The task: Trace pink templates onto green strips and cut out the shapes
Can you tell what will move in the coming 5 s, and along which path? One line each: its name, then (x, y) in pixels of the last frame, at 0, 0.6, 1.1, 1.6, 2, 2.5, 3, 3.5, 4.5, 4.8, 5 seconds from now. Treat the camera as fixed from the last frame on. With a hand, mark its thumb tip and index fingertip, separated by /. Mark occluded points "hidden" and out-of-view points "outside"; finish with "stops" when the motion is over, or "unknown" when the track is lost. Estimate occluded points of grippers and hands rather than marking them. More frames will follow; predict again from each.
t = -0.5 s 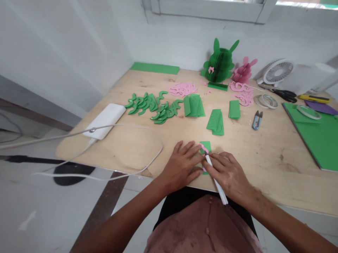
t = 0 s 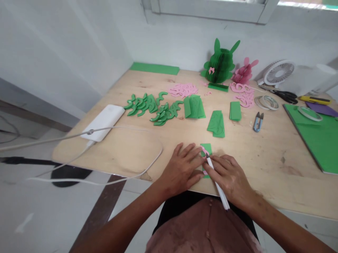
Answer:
white pen: (217, 181) (217, 181) (217, 182) (217, 181) (236, 168) (228, 147) (225, 145) (219, 158) (223, 145) stops
right hand: (210, 174)/(203, 167) (210, 174)/(202, 167) (210, 173)/(203, 167) (210, 173)/(202, 167) (219, 158)/(211, 146) (209, 144)/(208, 144) (207, 143)/(207, 145) (205, 149)/(199, 143) (207, 143)/(207, 146) stops

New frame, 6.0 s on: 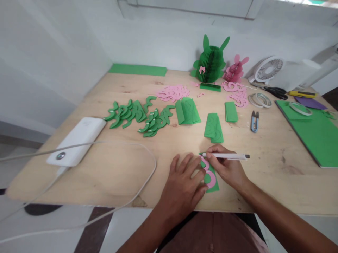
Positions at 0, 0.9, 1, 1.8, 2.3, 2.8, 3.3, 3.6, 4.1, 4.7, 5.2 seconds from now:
white pen: (225, 155) (227, 159) (227, 159) (230, 161) (230, 162) (231, 162) (231, 163) (233, 164) (235, 167) (238, 169) (241, 171)
right hand: (207, 154)/(207, 158) (209, 156)/(209, 160) (209, 157)/(209, 161) (211, 159)/(211, 161) (212, 160)/(212, 163) (212, 160)/(212, 163) (213, 161)/(213, 164) (214, 161)/(214, 164) (216, 163)/(215, 166) (218, 165)/(217, 168) (221, 165)/(219, 167)

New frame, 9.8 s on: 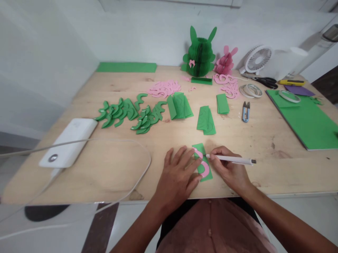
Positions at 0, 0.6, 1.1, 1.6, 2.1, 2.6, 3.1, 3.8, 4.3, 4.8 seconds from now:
white pen: (230, 159) (231, 159) (230, 159) (230, 159) (230, 158) (229, 157) (228, 157) (226, 155) (223, 154) (228, 154)
right hand: (211, 156)/(211, 159) (211, 155)/(211, 159) (211, 156)/(211, 159) (211, 155)/(211, 159) (211, 155)/(210, 159) (211, 154)/(209, 157) (210, 154)/(209, 157) (208, 152)/(207, 155) (206, 152)/(205, 154) (209, 150)/(207, 151)

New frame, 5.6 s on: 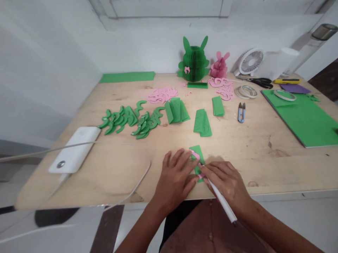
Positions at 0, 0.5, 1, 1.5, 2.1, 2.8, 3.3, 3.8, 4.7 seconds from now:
white pen: (218, 194) (235, 174) (226, 162) (224, 162) (223, 161) (224, 161) (225, 162) (227, 164) (238, 176)
right hand: (207, 178)/(198, 170) (214, 168)/(208, 162) (208, 160)/(207, 163) (207, 161)/(206, 164) (206, 160)/(206, 163) (207, 161)/(207, 164) (208, 162)/(207, 165) (210, 163)/(209, 167) (216, 169)/(212, 167)

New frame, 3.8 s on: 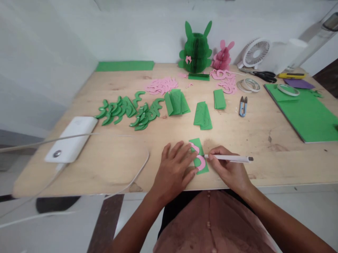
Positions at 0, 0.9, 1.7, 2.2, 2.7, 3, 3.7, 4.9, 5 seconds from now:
white pen: (227, 157) (238, 168) (220, 194) (223, 192) (234, 185) (230, 188) (221, 198) stops
right hand: (210, 156)/(208, 159) (216, 162)/(212, 160) (208, 176)/(199, 171) (209, 175)/(201, 169) (212, 178)/(210, 174) (211, 177)/(204, 169) (208, 178)/(199, 168) stops

